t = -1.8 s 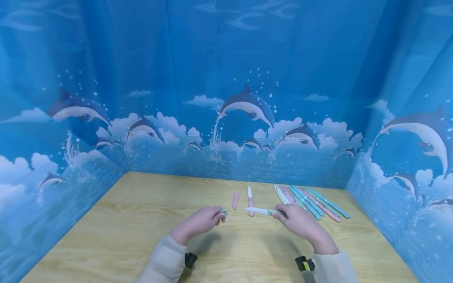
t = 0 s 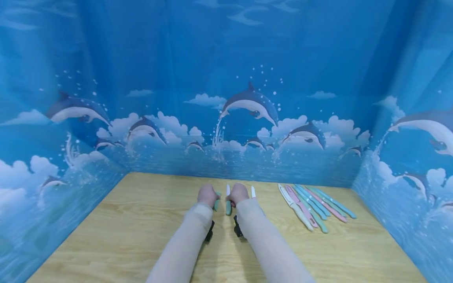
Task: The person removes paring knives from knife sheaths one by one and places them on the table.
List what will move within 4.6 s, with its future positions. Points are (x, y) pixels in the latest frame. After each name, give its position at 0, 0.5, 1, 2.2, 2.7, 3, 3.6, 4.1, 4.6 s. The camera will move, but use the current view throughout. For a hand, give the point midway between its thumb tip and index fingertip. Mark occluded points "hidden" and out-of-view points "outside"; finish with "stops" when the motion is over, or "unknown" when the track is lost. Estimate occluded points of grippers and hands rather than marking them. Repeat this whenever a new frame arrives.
white-handled knife with dark blade: (295, 208) (295, 208) hidden (294, 207) (294, 204) (294, 202) (294, 198) (270, 214) (258, 222)
white slotted sheath: (286, 195) (286, 195) hidden (286, 196) (284, 193) (283, 191) (281, 188) (255, 206) (246, 217)
left hand: (217, 198) (218, 198) (217, 198) (218, 198) (218, 198) (218, 198) (224, 181) (243, 196) (251, 214)
right hand: (228, 200) (234, 191) (272, 194) (296, 216) unknown

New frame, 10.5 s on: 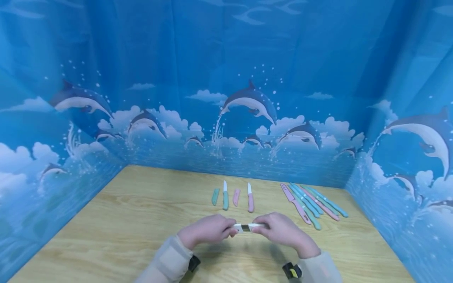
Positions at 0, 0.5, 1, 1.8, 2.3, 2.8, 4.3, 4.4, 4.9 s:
white-handled knife with dark blade: (251, 226) (253, 226) (254, 225) (257, 223) (259, 222) (260, 223) (263, 224) stops
right hand: (251, 230) (253, 229) (254, 229) (256, 226) (258, 225) (259, 225) (261, 227) stops

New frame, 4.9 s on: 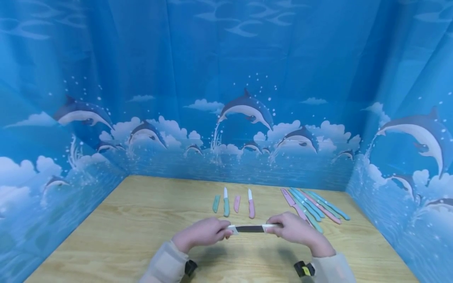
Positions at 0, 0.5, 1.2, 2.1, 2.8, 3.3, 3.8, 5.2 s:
white-handled knife with dark blade: (265, 228) (269, 224) (236, 198) (204, 198) (205, 200) stops
white slotted sheath: (230, 230) (220, 221) (191, 194) (191, 191) (195, 193) stops
left hand: (228, 237) (222, 228) (192, 200) (191, 196) (191, 200) stops
right hand: (264, 232) (269, 228) (235, 205) (203, 202) (204, 204) (204, 204) (206, 199) (298, 208)

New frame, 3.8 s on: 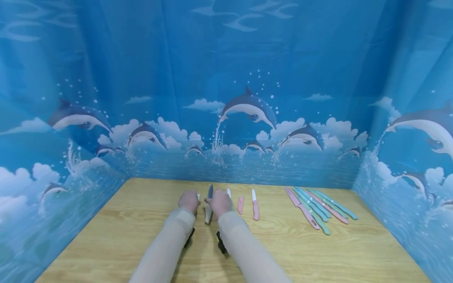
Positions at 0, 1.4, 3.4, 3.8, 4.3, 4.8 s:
white slotted sheath: (198, 198) (198, 197) (195, 206) stops
pink-handled knife with steel blade: (302, 207) (301, 208) hidden (285, 203) (264, 214) (258, 229)
large pink slotted sheath: (293, 197) (293, 197) hidden (273, 195) (247, 208) (242, 225)
left hand: (197, 203) (195, 202) (195, 198) (201, 187) (221, 196) (238, 217)
right hand: (208, 201) (303, 209) unknown

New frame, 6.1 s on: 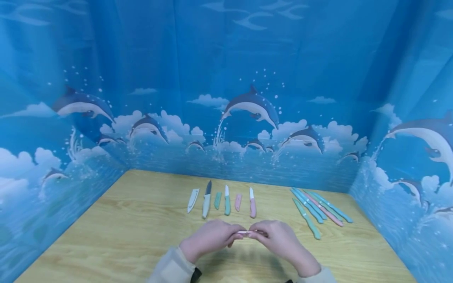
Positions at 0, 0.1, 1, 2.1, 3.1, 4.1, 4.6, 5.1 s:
pink-handled knife with steel blade: (248, 233) (249, 233) (250, 235) (252, 235) (253, 235) (254, 234) (256, 234) (258, 234)
right hand: (247, 235) (247, 235) (247, 237) (249, 238) (250, 237) (253, 236) (255, 235) (257, 235)

